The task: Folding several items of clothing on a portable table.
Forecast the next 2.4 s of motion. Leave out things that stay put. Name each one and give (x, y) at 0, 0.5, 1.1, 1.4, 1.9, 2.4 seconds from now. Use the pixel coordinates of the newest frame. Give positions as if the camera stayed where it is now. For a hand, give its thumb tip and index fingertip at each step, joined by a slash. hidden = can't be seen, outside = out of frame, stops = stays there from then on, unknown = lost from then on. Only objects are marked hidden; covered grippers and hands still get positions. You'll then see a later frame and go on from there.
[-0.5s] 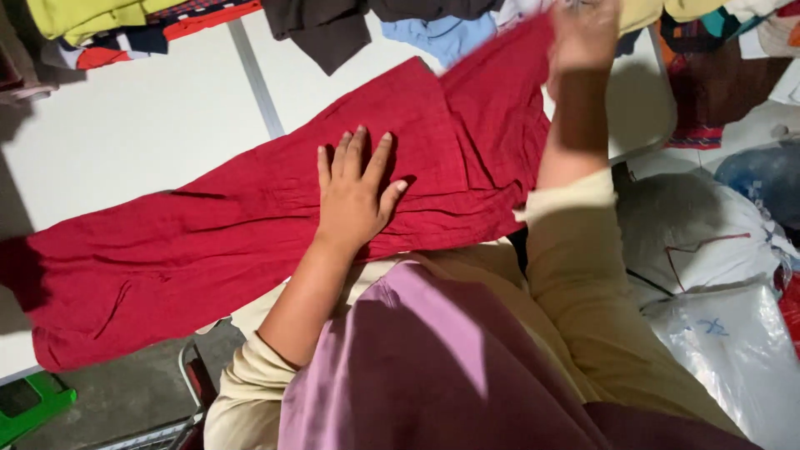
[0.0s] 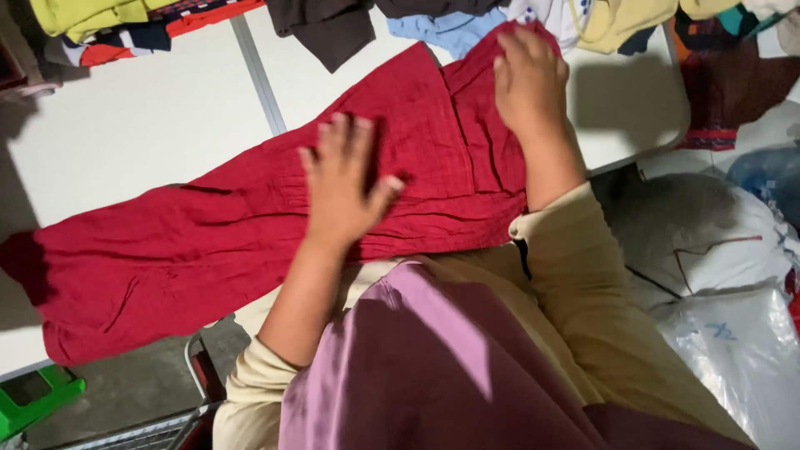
red dress: (300, 204) (317, 202) (300, 196) (298, 197) (287, 185) (298, 193)
left hand: (399, 184)/(368, 125) (298, 173)/(274, 141) (120, 214)/(67, 206) (162, 221)/(104, 205) (295, 252)/(297, 237) (274, 192)/(268, 179)
right hand: (492, 65)/(498, 34) (467, 95)/(466, 65) (430, 150)/(435, 104) (482, 153)/(493, 122) (529, 237)/(534, 234) (531, 92)/(528, 74)

